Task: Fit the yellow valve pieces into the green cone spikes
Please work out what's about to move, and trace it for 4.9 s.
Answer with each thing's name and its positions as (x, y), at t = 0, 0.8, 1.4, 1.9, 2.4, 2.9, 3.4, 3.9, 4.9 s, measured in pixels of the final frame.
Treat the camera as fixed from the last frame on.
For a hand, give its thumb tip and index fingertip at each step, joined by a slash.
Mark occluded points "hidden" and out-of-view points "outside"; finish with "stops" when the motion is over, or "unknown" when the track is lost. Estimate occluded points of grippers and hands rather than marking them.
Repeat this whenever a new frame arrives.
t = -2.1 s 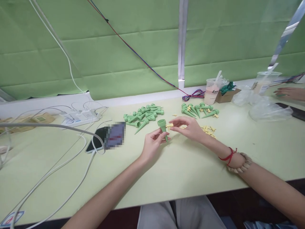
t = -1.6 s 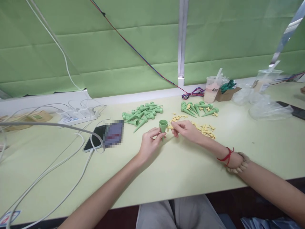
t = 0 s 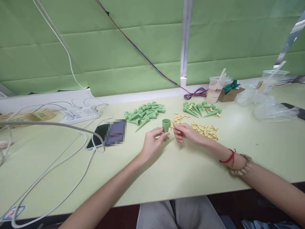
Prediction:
green cone spike: (166, 126) (166, 129) (166, 130) (168, 129) (165, 126) (171, 121) (210, 112) (207, 112) (201, 113)
yellow valve piece: (172, 127) (172, 127) (173, 127) (174, 127) (173, 125) (176, 121) (214, 109) hidden hidden
green cone spike: (142, 124) (142, 124) (142, 124) (142, 124) (142, 124) (142, 124) (142, 124) (144, 121) (162, 127)
left hand: (170, 133)/(168, 139) (173, 134)/(172, 138) (173, 133)/(174, 138) (171, 134)/(173, 136) (169, 132)/(172, 134) (171, 133)/(169, 126) (170, 133)/(170, 128) (152, 129)/(151, 122) (166, 131)/(159, 123)
right hand: (175, 122)/(181, 135) (173, 123)/(181, 133) (175, 128)/(178, 133) (173, 124)/(180, 134) (170, 129)/(168, 130) (172, 122)/(171, 121) (212, 108)/(213, 110) unknown

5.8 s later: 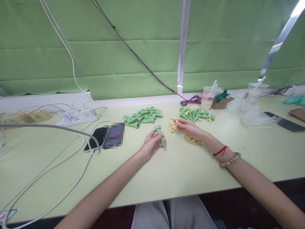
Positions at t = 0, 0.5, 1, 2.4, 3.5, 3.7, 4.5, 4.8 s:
yellow valve piece: (174, 120) (168, 128) (167, 128) (167, 130) stops
left hand: (164, 135)/(162, 130) (164, 134)/(163, 129) (166, 136)/(164, 130) (166, 138)/(166, 132) (168, 139)/(168, 140) (168, 137)/(169, 137) (168, 136)/(168, 141) (165, 134)/(167, 141)
right hand: (176, 123)/(173, 122) (168, 128)/(167, 126) (167, 129)/(165, 127) (171, 129)/(169, 129) (169, 132)/(169, 135) (170, 130)/(169, 133) (169, 131)/(172, 139) (170, 134)/(172, 135)

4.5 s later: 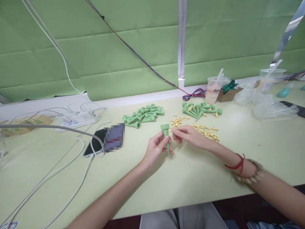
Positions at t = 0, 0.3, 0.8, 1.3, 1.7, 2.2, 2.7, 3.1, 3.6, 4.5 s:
left hand: (171, 137)/(171, 142) (168, 135)/(170, 141) (170, 136)/(171, 141) (167, 134)/(170, 141) (171, 136)/(174, 138) (169, 134)/(173, 136) (172, 138)/(174, 140) (169, 133)/(172, 138) (173, 138)/(175, 142) (169, 135)/(173, 141)
right hand: (172, 130)/(176, 139) (173, 134)/(175, 134) (172, 132)/(180, 140) (173, 135)/(169, 134) (174, 132)/(175, 137) (172, 133)/(170, 131) (173, 128)/(176, 140) (172, 132)/(170, 127) (175, 132)/(178, 138) (173, 136)/(172, 133)

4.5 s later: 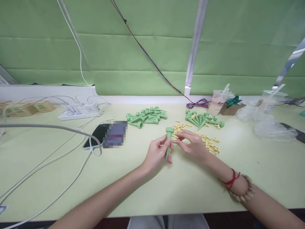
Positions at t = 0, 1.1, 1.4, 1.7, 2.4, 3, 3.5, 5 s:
right hand: (175, 140)/(174, 138) (177, 138)/(175, 137) (175, 135)/(175, 143) (175, 136)/(175, 136) (176, 140)/(175, 139) (179, 130)/(181, 146) (178, 138)/(177, 135) (176, 133)/(180, 142)

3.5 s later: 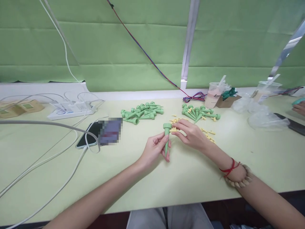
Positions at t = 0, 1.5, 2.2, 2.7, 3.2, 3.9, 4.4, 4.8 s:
green cone spike: (167, 134) (169, 132) (165, 132) (165, 130) (168, 133) (170, 126) (166, 129) (155, 126)
yellow valve piece: (173, 130) (175, 133) (170, 130) (170, 129) (174, 131) (174, 125) (173, 129) (160, 128)
left hand: (171, 135)/(173, 144) (171, 136)/(174, 135) (170, 136)/(172, 138) (169, 134)/(171, 132) (172, 139)/(174, 138) (175, 126)/(172, 129) (171, 130)/(173, 134) (162, 131)/(162, 131)
right hand: (173, 133)/(172, 130) (172, 127)/(176, 137) (171, 129)/(172, 142) (170, 134)/(170, 129) (175, 129)/(176, 139) (175, 125)/(172, 125) (172, 129)/(168, 130) (160, 121)/(164, 133)

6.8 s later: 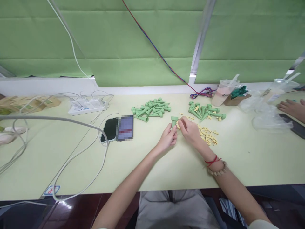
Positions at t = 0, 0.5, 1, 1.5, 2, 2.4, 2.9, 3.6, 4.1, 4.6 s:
green cone spike: (174, 123) (173, 123) (171, 120) (162, 117) (164, 118) (165, 118) (169, 120) (173, 123) (173, 123) (171, 121)
yellow valve piece: (178, 125) (178, 123) (175, 122) (167, 118) (169, 119) (170, 119) (173, 124) (176, 122) (176, 122) (176, 118)
small yellow valve cap: hidden hidden hidden hidden (186, 121) (179, 118) (175, 124) (178, 122) (178, 122) (184, 116)
left hand: (179, 125)/(177, 129) (178, 127)/(178, 129) (174, 125)/(173, 126) (169, 119)/(167, 125) (168, 118)/(169, 125) (168, 118)/(168, 124) (173, 121)/(173, 123) (177, 124)/(180, 124) (177, 124)/(180, 123) (175, 123)/(175, 120)
right hand: (179, 120)/(180, 126) (178, 123)/(181, 131) (180, 118)/(179, 130) (190, 120)/(186, 116) (186, 123)/(185, 123) (180, 120)/(178, 117) (175, 127)/(173, 123) (177, 125)/(175, 121) (176, 124)/(174, 122) (183, 116)/(184, 115)

